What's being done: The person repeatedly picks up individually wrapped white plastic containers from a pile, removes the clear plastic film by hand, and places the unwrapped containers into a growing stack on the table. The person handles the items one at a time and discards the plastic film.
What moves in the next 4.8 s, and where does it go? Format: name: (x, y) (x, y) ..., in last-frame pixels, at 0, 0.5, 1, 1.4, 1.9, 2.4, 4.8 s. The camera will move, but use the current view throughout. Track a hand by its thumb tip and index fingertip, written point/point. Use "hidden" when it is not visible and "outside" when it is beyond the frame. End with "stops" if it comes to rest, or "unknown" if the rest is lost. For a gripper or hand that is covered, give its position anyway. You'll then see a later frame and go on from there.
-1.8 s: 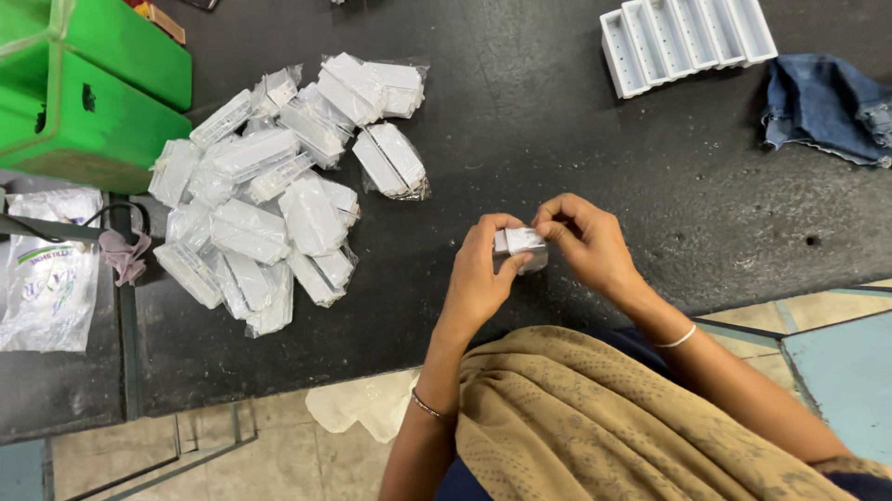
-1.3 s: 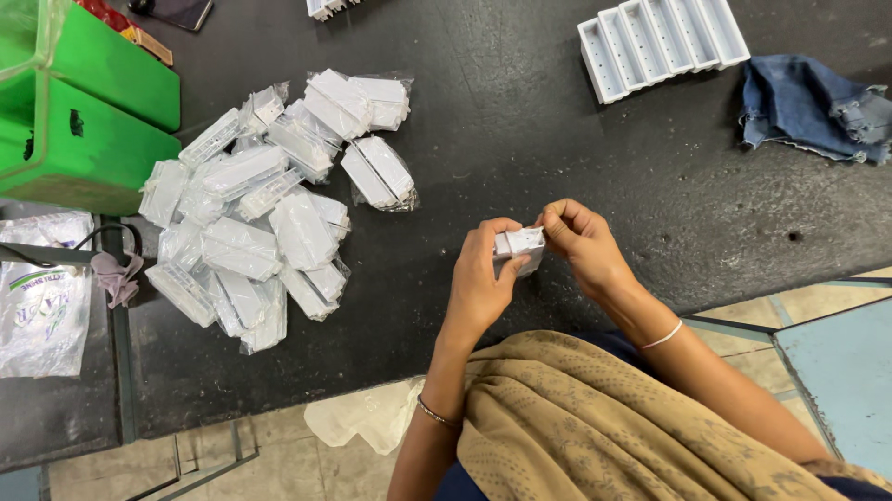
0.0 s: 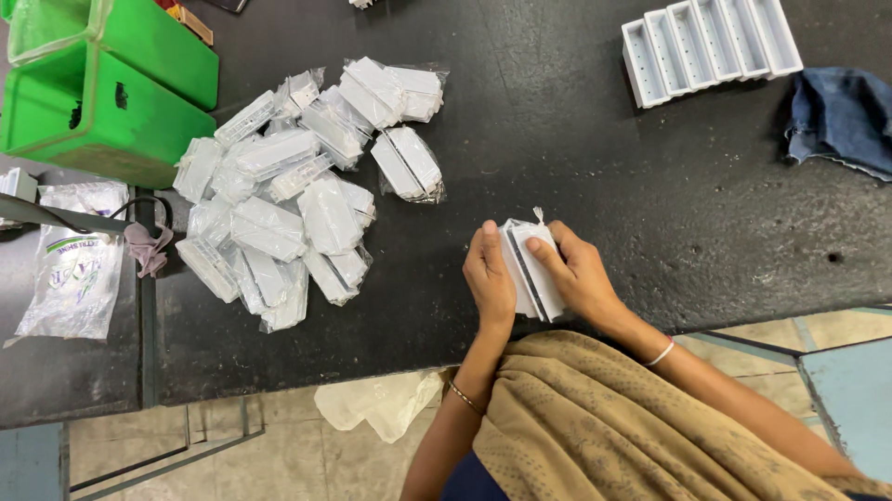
white plastic container: (517, 274) (504, 282) (504, 269) (466, 262) (441, 249) (418, 266) hidden
white plastic container: (541, 267) (562, 276) (563, 258) (598, 240) (610, 257) (624, 196) hidden
clear plastic film: (528, 264) (529, 269) (534, 269) (525, 248) (512, 252) (517, 253) hidden
left hand: (488, 228)/(505, 244) (472, 225)/(513, 256) (512, 248)/(510, 232) (459, 236)/(480, 227) (436, 228)/(442, 217) (405, 246)/(414, 237) (371, 351)/(350, 343)
right hand: (532, 243)/(534, 247) (567, 225)/(533, 255) (552, 263)/(537, 239) (607, 235)/(600, 233) (620, 248)/(613, 246) (634, 198)/(642, 193) unknown

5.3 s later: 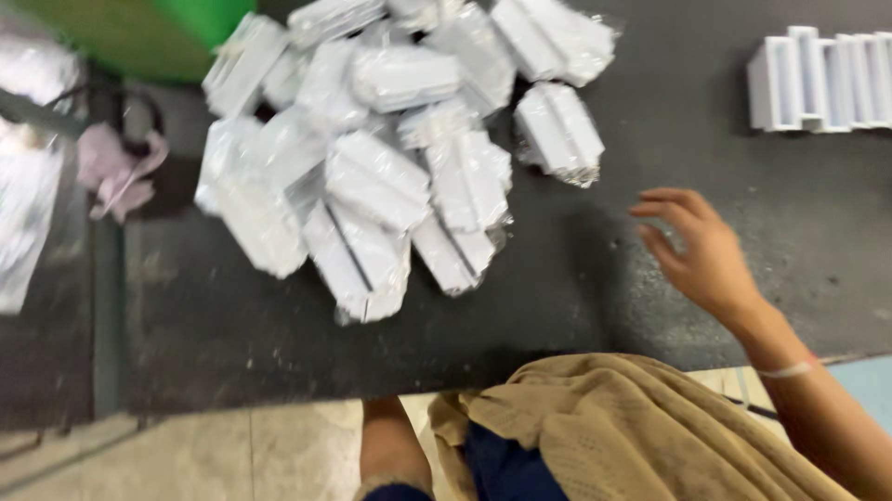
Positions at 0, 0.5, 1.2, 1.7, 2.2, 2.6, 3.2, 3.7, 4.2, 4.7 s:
white plastic container: (571, 128) (560, 124) (604, 214) (607, 225) (692, 260) (702, 296) (707, 307) (728, 326) (737, 329) (729, 341)
white plastic container: (545, 136) (536, 131) (586, 226) (595, 241) (672, 271) (680, 309) (677, 314) (696, 331) (705, 340) (692, 339)
clear plastic film: (559, 134) (547, 128) (595, 221) (600, 233) (684, 266) (690, 300) (691, 305) (712, 322) (718, 318) (710, 328)
left hand: (377, 333)/(361, 327) (406, 340)/(395, 340) (378, 331)/(370, 336) (456, 336)/(452, 320) (665, 274)/(646, 236) (664, 242)/(656, 245) (649, 234)/(662, 256) (658, 272)/(679, 284) (734, 326)/(684, 295) (703, 306)/(683, 305)
right hand: (643, 232)/(639, 213) (531, 171)/(558, 112) (592, 264)/(602, 211) (589, 263)/(617, 191) (663, 287)/(690, 220) (675, 271)/(658, 261) (683, 275)/(660, 280) (698, 316)/(695, 297) (698, 324)/(684, 305) (691, 320)/(672, 316)

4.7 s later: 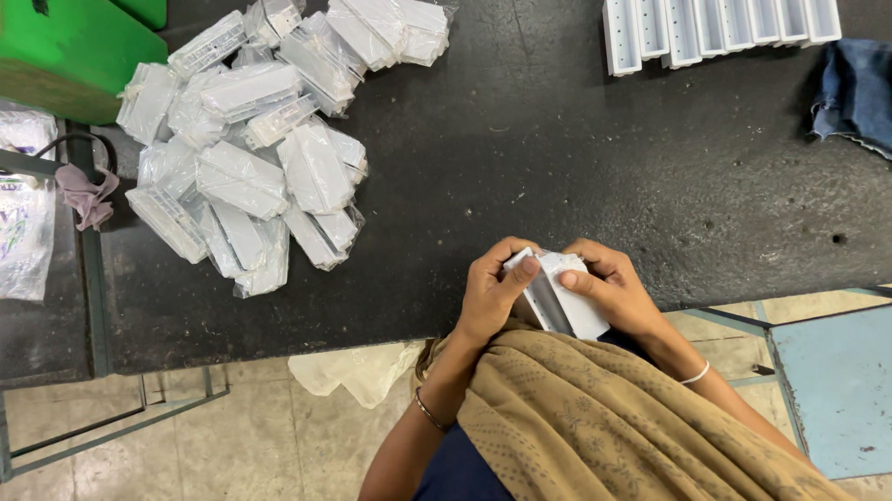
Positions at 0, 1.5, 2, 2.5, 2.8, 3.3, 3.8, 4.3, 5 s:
white plastic container: (574, 294) (581, 291) (579, 281) (563, 248) (549, 234) (515, 197) (506, 202) (527, 224) (543, 251)
white plastic container: (538, 294) (546, 294) (545, 287) (544, 269) (533, 264) (503, 224) (512, 235) (549, 250) (530, 303)
clear plastic film: (556, 283) (562, 276) (561, 268) (551, 259) (538, 252) (507, 216) (507, 225) (524, 249) (534, 250)
left hand: (535, 261)/(543, 263) (534, 281)/(546, 265) (531, 261)/(546, 249) (533, 219)/(520, 230) (519, 214)/(509, 223) (460, 191)/(460, 201) (470, 195)/(480, 207) (491, 206)/(502, 220) (521, 216)/(527, 229)
right hand: (564, 277)/(559, 275) (580, 267)/(561, 267) (577, 251)/(557, 257) (561, 229)/(563, 207) (560, 261)/(542, 249) (552, 252)/(545, 236) (519, 215)/(527, 209) (553, 206)/(558, 205) (569, 273)/(556, 235)

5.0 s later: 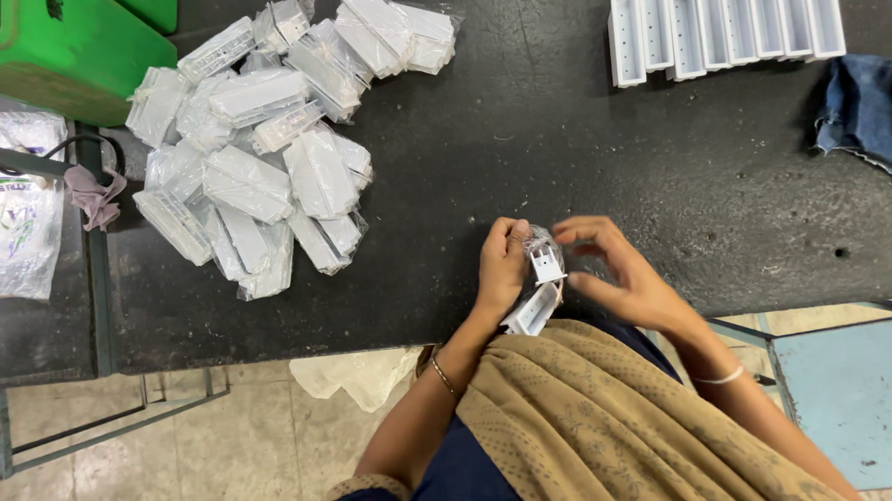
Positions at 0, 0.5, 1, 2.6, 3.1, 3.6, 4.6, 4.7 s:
white plastic container: (545, 259) (564, 221) (588, 155) (573, 59) hidden hidden (604, 39) (604, 39)
white plastic container: (531, 310) (532, 305) (538, 295) (550, 67) (575, 25) (576, 32) (578, 47) (578, 47)
clear plastic film: (537, 257) (528, 261) (538, 264) (506, 285) (466, 342) (340, 341) hidden hidden
left hand: (523, 224)/(530, 236) (514, 233)/(517, 237) (517, 242)/(513, 246) (477, 248)/(476, 254) (464, 352)/(461, 321) (340, 334)/(334, 324) (359, 309)/(367, 305) (358, 310)/(367, 306)
right hand: (571, 282)/(558, 244) (573, 205)/(563, 179) (588, 150)/(590, 129) (542, 113)/(555, 68) (570, 40)/(597, 1) unknown

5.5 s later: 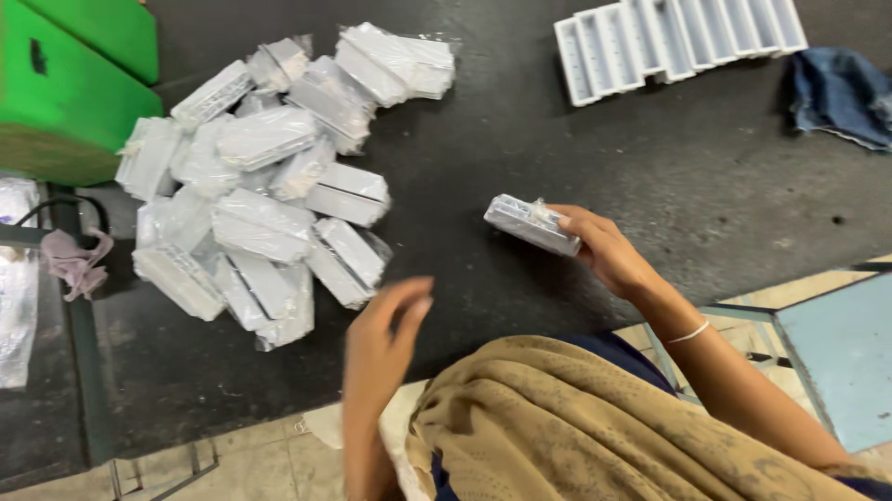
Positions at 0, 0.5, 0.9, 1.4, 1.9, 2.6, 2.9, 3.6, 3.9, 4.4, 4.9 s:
film-wrapped white container pack: (532, 225) (603, 226) (639, 218) (652, 220) (662, 214) (651, 227) (652, 226) (648, 217) (646, 217) (639, 227) (641, 226)
left hand: (425, 310)/(422, 288) (581, 237)/(577, 209) (620, 226)/(611, 204) (637, 229)/(636, 204) (631, 219)/(628, 199) (623, 221)/(621, 204) (623, 221)/(618, 205) (632, 225)/(620, 199) (630, 236)/(626, 212) (602, 216)/(602, 220) (606, 216)/(601, 214)
right hand: (564, 222)/(542, 211) (618, 224)/(609, 206) (641, 219)/(633, 204) (637, 210)/(630, 206) (645, 215)/(643, 198) (642, 218)/(631, 210) (640, 222)/(638, 209) (643, 215)/(635, 215) (633, 238)/(624, 242) (642, 261)/(629, 253) (629, 243)/(625, 226)

